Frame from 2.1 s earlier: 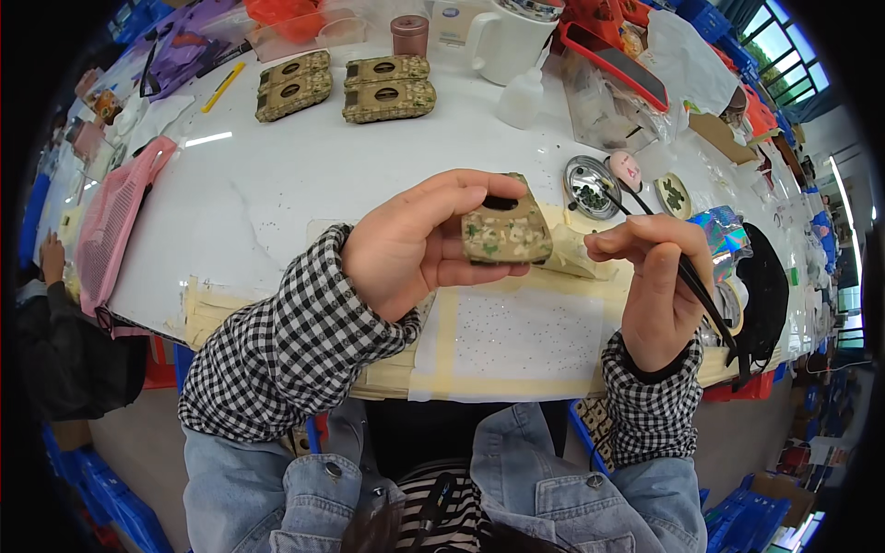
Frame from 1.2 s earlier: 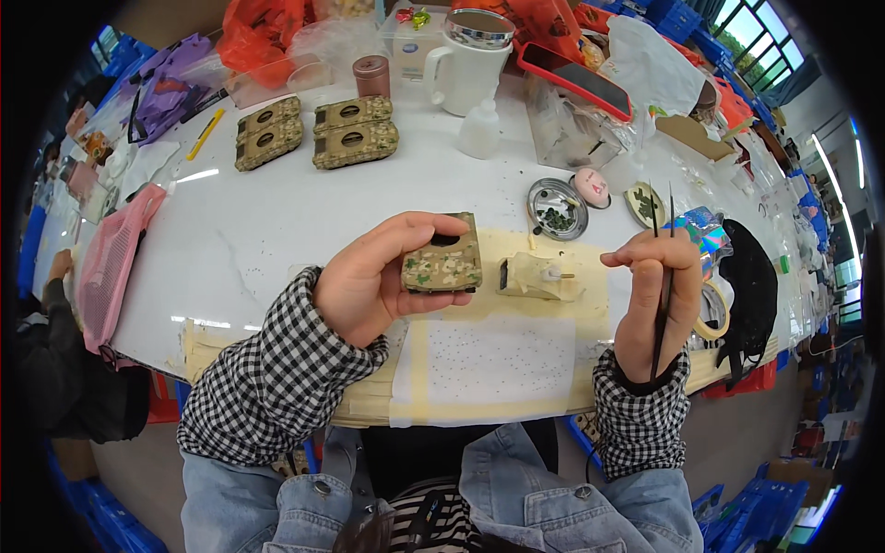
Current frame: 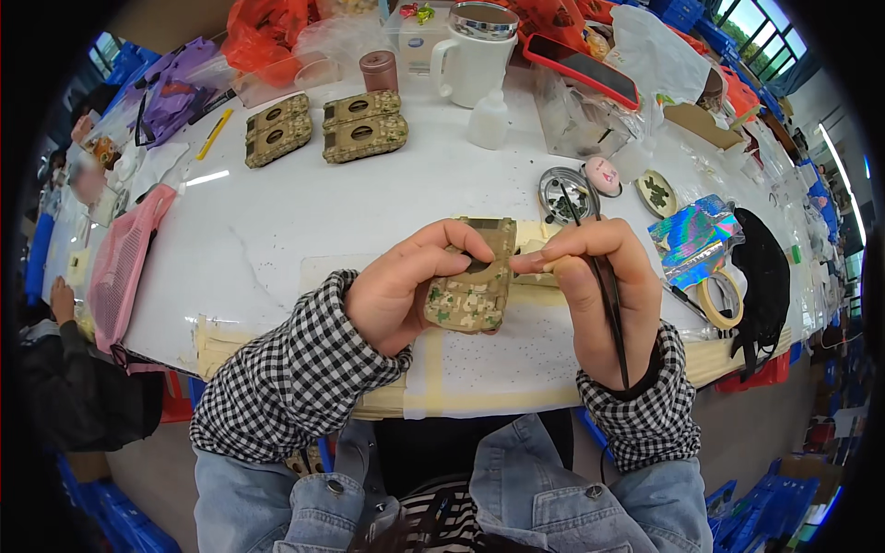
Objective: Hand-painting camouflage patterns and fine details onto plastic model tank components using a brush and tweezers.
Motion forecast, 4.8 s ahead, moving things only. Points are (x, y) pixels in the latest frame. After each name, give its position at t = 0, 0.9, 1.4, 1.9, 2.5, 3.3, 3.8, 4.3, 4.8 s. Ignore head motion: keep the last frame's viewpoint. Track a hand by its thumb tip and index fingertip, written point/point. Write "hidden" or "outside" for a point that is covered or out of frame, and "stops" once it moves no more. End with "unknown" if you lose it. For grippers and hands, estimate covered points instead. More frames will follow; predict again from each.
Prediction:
camouflage model tank hull: (472, 278) (473, 280) (473, 279) (465, 263) (460, 250) stops
black tweezers: (606, 283) (592, 285) (614, 275) (613, 280) (582, 343) (572, 327) stops
small glue pin with taped handle: (534, 270) (522, 270) (546, 265) (572, 248) (561, 259) stops
left hand: (456, 256)/(479, 253) (459, 259)/(482, 253) (456, 258)/(480, 252) (447, 245)/(468, 237) (439, 228)/(461, 217) (439, 227)/(463, 219) unknown
right hand: (552, 264)/(550, 250) (540, 266)/(535, 255) (573, 251)/(563, 242) (580, 254)/(591, 235) (539, 356)/(540, 333) (535, 333)/(527, 326) stops

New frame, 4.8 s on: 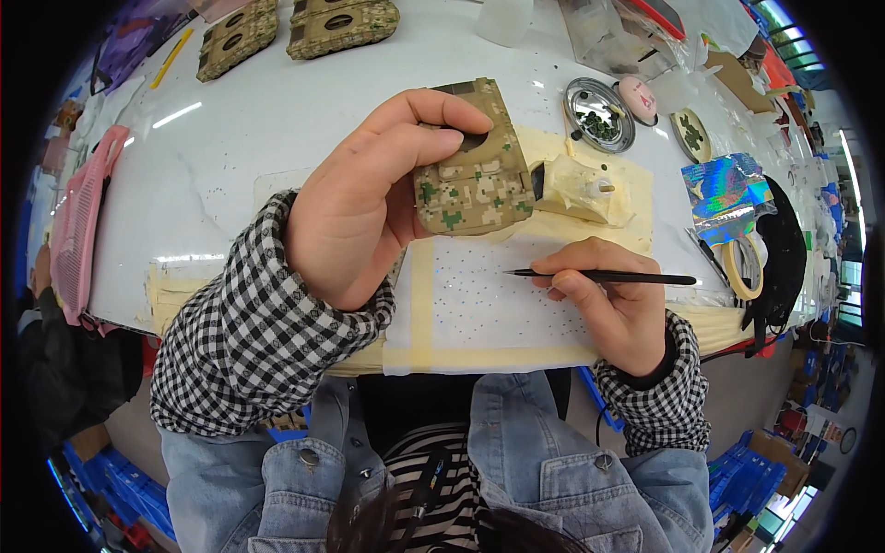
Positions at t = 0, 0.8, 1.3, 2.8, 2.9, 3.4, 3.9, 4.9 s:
camouflage model tank hull: (474, 162) (474, 161) (466, 169) (472, 220) stops
black tweezers: (603, 276) (603, 278) (678, 272) stops
left hand: (442, 126)/(474, 115) (440, 125)/(476, 115) (441, 132)/(474, 130) (461, 184)/(498, 191) stops
right hand: (555, 280)/(545, 269) (555, 283)/(547, 272) (634, 269)/(613, 251) (559, 299)/(558, 249) (563, 306)/(560, 251) (568, 297)/(566, 252) stops

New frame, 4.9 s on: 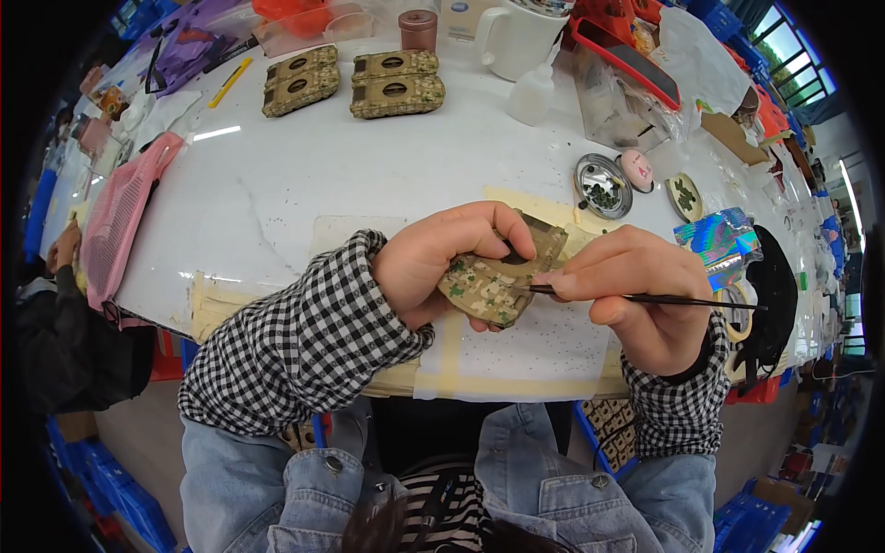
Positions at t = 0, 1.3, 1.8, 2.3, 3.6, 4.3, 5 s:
right hand: (573, 321)/(571, 290) (571, 322)/(567, 291) (569, 322)/(565, 292) (571, 320)/(566, 290) (573, 315)/(571, 289) (578, 321)/(575, 287) (598, 302)/(581, 275)

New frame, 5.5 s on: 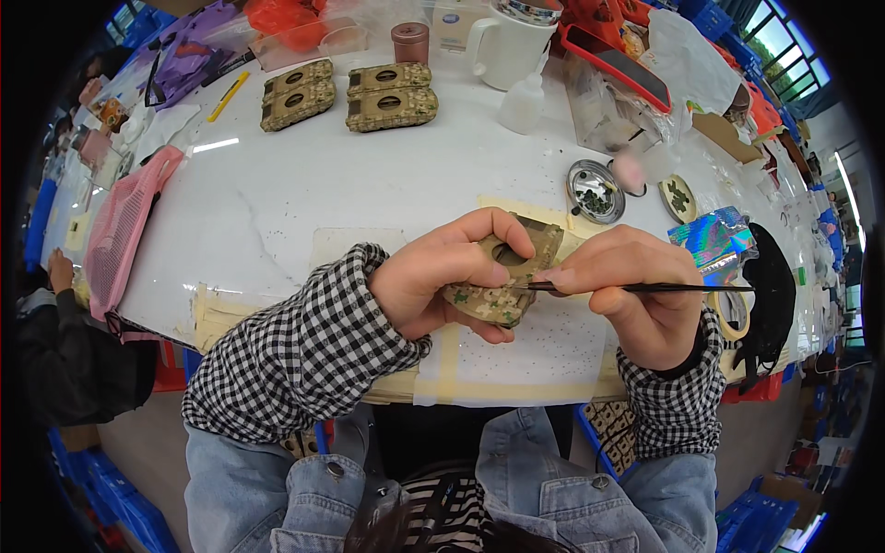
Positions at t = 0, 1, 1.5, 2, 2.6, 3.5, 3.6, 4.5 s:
black tweezers: (637, 288) (636, 294) (636, 296) (636, 297) (636, 296) (636, 295) (636, 295) (693, 277)

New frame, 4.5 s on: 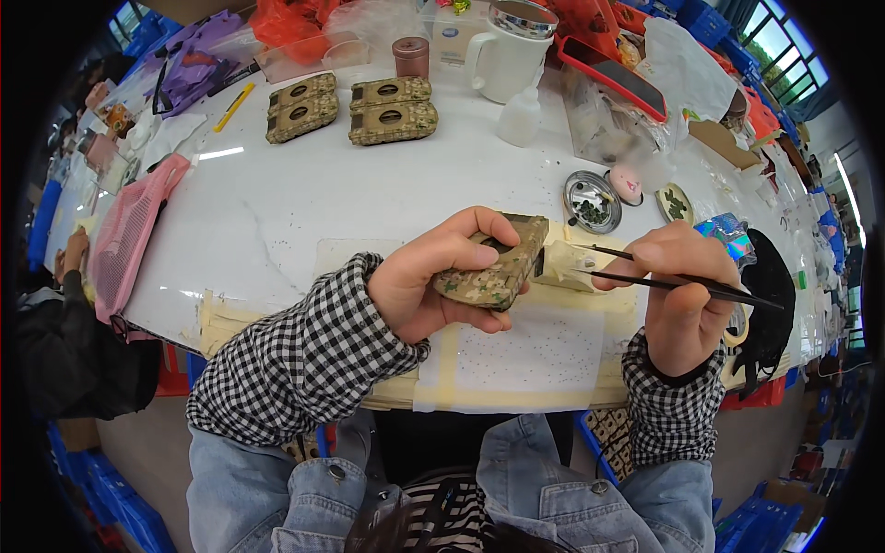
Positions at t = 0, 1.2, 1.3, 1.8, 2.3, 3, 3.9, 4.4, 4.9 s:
camouflage model tank hull: (495, 264) (447, 180) (422, 172) (282, 182) (259, 190) stops
camouflage model tank hull: (393, 122) (393, 122) (393, 122) (393, 122) (393, 122) (393, 122) (388, 151) (420, 139) (390, 200)
black tweezers: (680, 281) (702, 228) (707, 217) (721, 218) (711, 221) (710, 221) (710, 225) (705, 200) (707, 212)
left hand: (484, 251)/(510, 241) (410, 155)/(445, 149) (395, 159)/(418, 143) (281, 192)/(231, 162) (253, 195)/(221, 191) (337, 218)/(349, 184) (380, 169)/(373, 136) (403, 157)/(375, 107) outside
right hand: (681, 300)/(633, 248) (707, 228)/(671, 193) (718, 210)/(678, 180) (719, 190)/(693, 162) (709, 183)/(680, 175) (710, 182)/(677, 184) (708, 180)/(679, 180) (691, 165)/(666, 162) (696, 170)/(672, 166)

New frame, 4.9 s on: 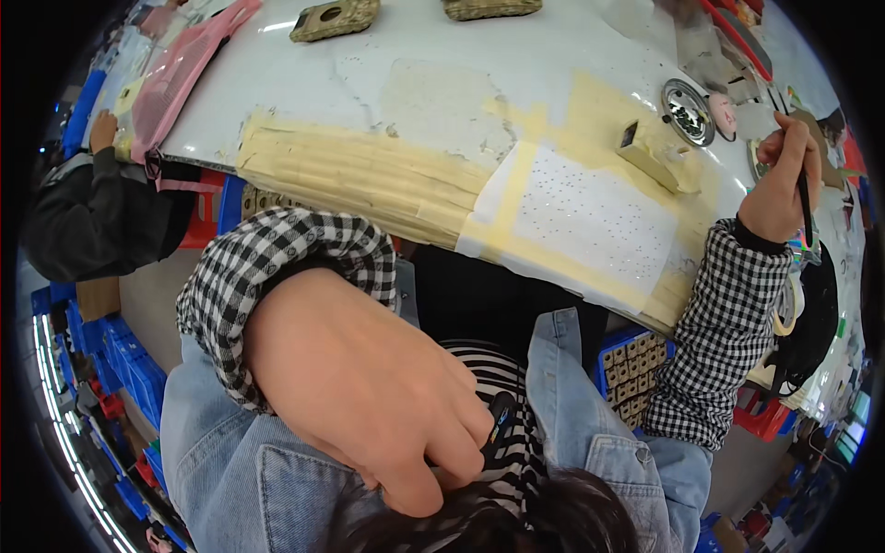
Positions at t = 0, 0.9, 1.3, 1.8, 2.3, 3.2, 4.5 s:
camouflage model tank hull: (492, 6) outside outside (618, 32) (633, 52) (665, 90) (660, 84)
black tweezers: (799, 173) (794, 181) (768, 166) (709, 181) (711, 183) (755, 153) (790, 193)
small glue pin with taped handle: (683, 151) (683, 151) (683, 151) (683, 151) (681, 145) (709, 103) (743, 146)
left hand: (371, 478)/(414, 484) (473, 26)/outside outside outside/(598, 27) (576, 17)/(615, 43) (613, 47)/(646, 76) (608, 44)/(636, 68)
right hand: (797, 125)/(774, 113) (801, 139)/(768, 117) (742, 119)/(738, 114) (675, 168)/(693, 147) (679, 161)/(695, 151) (718, 109)/(713, 100) (764, 148)/(759, 140)

